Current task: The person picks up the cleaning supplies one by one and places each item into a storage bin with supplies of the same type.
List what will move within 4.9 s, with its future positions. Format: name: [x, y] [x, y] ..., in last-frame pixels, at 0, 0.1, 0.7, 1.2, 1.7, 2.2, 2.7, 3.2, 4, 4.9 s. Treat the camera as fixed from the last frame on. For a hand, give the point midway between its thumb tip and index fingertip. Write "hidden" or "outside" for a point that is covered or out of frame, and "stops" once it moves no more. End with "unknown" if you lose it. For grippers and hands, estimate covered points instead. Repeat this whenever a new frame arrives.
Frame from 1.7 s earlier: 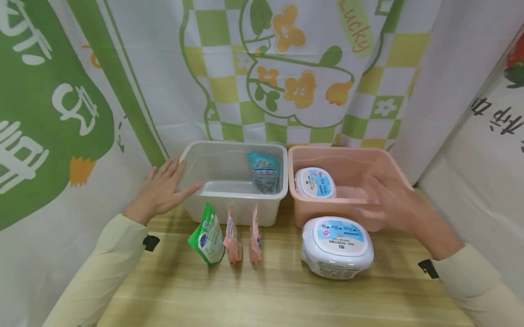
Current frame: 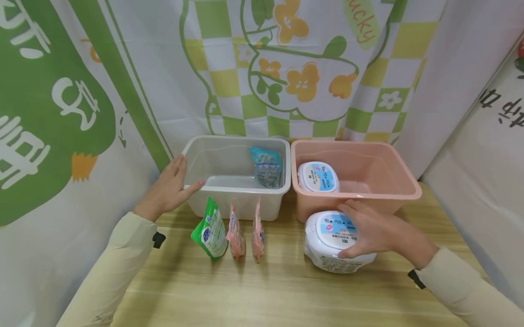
white plastic tub with blue label: [340, 242] [340, 242] [339, 242] [340, 241] [341, 242] [349, 245] [360, 248] [367, 245] [386, 211] [382, 168]
right hand: [328, 228] [327, 229] [324, 231] [323, 231] [326, 232] [332, 236] [342, 238] [349, 234] [362, 197] [366, 159]

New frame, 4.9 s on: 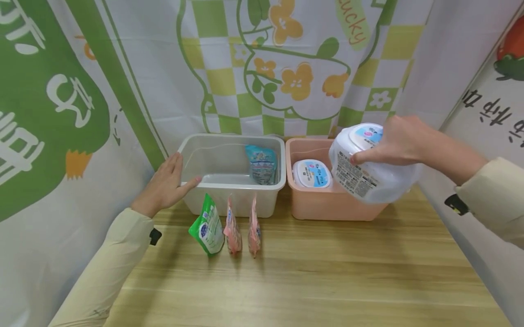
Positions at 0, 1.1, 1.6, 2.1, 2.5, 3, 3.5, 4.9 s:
white plastic tub with blue label: [373, 163] [377, 154] [372, 156] [369, 161] [364, 166] [358, 170] [355, 172] [352, 176]
right hand: [358, 155] [359, 141] [356, 143] [352, 152] [349, 157] [344, 163] [340, 167] [338, 177]

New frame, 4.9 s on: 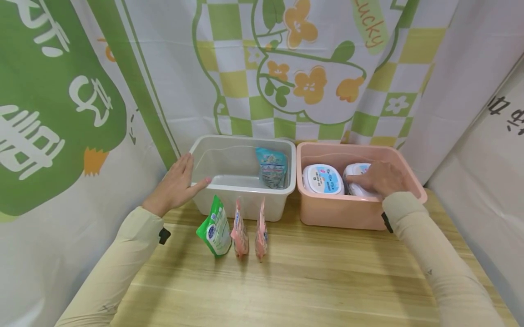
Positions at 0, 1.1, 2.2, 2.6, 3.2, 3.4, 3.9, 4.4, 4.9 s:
right hand: [350, 183] [350, 181] [353, 179] [347, 169] [377, 170] [381, 174] [386, 179] [386, 180] unknown

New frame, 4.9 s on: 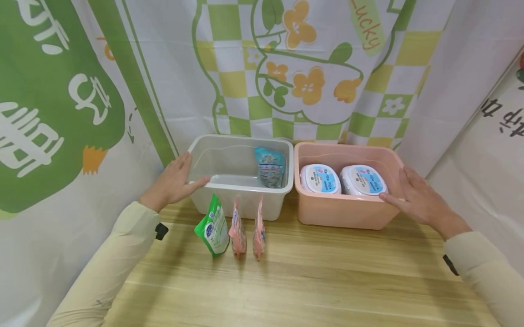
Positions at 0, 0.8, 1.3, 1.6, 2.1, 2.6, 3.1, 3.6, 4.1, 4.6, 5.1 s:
left hand: [194, 166] [190, 166] [191, 178] [192, 186] [197, 201] [202, 210] [205, 218] [206, 222] [205, 221] [206, 219] [204, 217]

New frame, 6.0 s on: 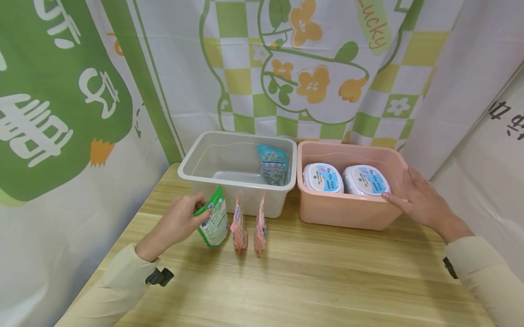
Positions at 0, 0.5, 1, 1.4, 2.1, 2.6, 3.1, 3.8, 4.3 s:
green and white refill pouch: [213, 218] [211, 217] [209, 215] [208, 213] [204, 204] [204, 195] [200, 180] [197, 164] [198, 151]
left hand: [205, 210] [203, 208] [201, 206] [200, 203] [197, 193] [195, 184] [193, 170] [191, 147] [190, 135]

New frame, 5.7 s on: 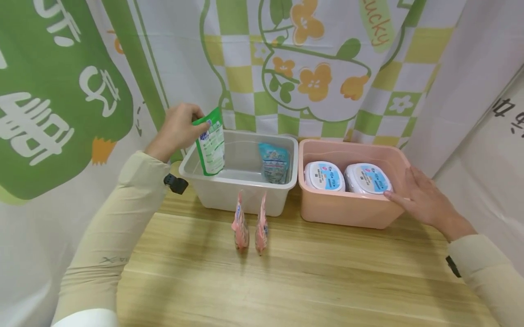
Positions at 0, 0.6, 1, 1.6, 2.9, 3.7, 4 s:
green and white refill pouch: [210, 142] [210, 148] [211, 152] [213, 156] [215, 161] stops
left hand: [202, 126] [203, 134] [204, 139] [205, 145] [207, 153] [209, 157] [210, 158]

